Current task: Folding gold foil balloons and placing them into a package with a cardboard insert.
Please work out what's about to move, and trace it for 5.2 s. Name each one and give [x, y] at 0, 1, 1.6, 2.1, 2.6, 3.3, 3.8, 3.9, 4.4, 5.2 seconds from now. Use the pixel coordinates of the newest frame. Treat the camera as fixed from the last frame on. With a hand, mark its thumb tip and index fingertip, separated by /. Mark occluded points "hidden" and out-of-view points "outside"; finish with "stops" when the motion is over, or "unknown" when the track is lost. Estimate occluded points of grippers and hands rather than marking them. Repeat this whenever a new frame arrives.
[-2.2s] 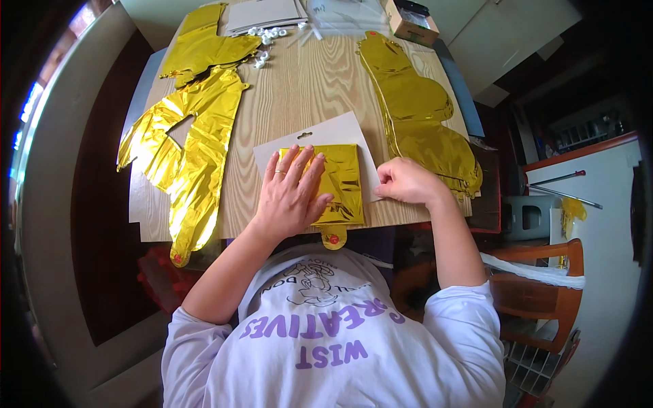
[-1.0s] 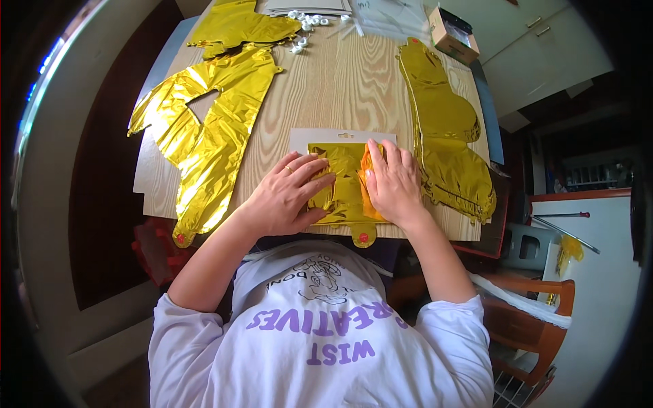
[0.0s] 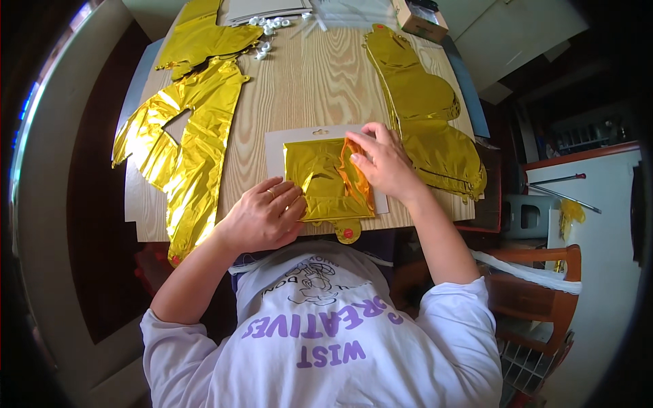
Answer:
folded gold foil balloon: [326, 181] [328, 176] [327, 172] [332, 162] [332, 166] [333, 180] [322, 184] [323, 180] [322, 177] [328, 182]
small white ribbon roll with straw: [261, 55] [261, 55] [378, 172] hidden hidden hidden hidden hidden hidden hidden
left hand: [298, 223]/[304, 199] [305, 219]/[311, 188] [296, 201]/[310, 183] [285, 162]/[298, 149] [290, 159]/[298, 146] [302, 221]/[314, 192] [313, 210]/[300, 146] [323, 204]/[308, 139] [322, 202]/[298, 143] [339, 202]/[312, 147]
right hand: [354, 157]/[351, 134] [283, 68]/[282, 60] [388, 179]/[386, 175] [348, 221]/[345, 175] [356, 193]/[349, 181] [409, 186]/[410, 169] [333, 176]/[350, 140] [334, 176]/[354, 139] [329, 175]/[343, 131] [330, 184]/[341, 138]

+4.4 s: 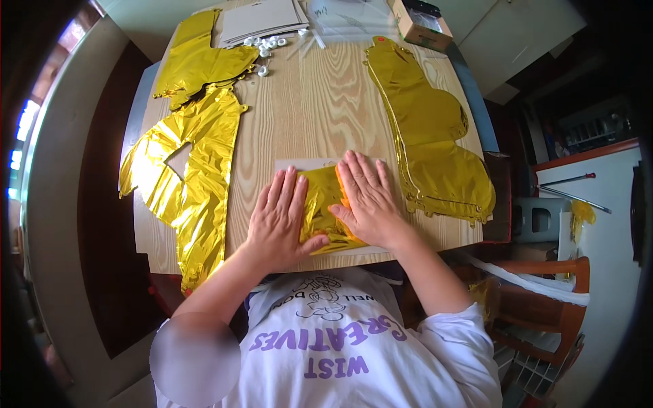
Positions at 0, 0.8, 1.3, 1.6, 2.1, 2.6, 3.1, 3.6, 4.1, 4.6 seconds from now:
folded gold foil balloon: [326, 209] [332, 215] [331, 218] stops
clear plastic bag: [352, 19] [352, 19] [352, 19] [352, 19] [350, 10] [340, 4] [363, 124] [327, 138] [307, 136] [302, 143]
left hand: [327, 235]/[301, 175] [343, 236]/[315, 181] [340, 246]/[310, 192] [339, 249]/[312, 192] [342, 251]/[318, 198] [338, 248]/[318, 190] [295, 154]/[305, 135] [291, 175]/[312, 155] [290, 167]/[277, 146] [297, 185]/[297, 164]
right hand: [333, 206]/[346, 160] [334, 215]/[344, 168] [339, 214]/[347, 171] [354, 180]/[357, 149] [341, 40]/[351, 33] outside [420, 90]/[409, 88] [321, 199]/[346, 152] [351, 138]/[355, 133] [316, 168]/[319, 169]

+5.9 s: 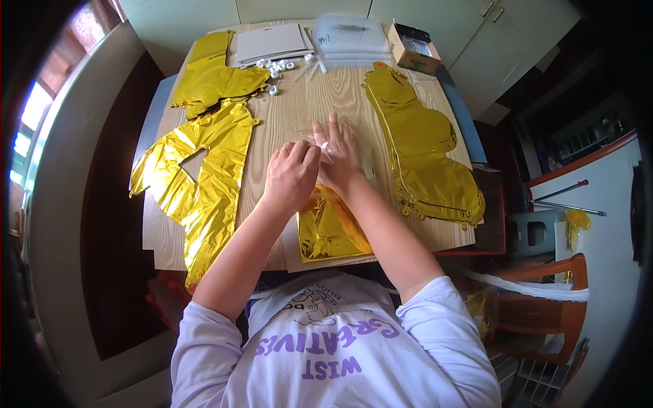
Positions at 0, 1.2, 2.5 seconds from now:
folded gold foil balloon: [333, 224] [333, 224] [358, 245]
cardboard insert with hang hole: [332, 223] [332, 223] [354, 242]
clear plastic bag: [329, 131] [306, 148] [319, 179]
left hand: [311, 159]/[316, 152] [303, 178]/[297, 176] [315, 227]/[322, 221]
right hand: [316, 149]/[322, 125] [403, 279]/[406, 268] [375, 261]/[371, 252]

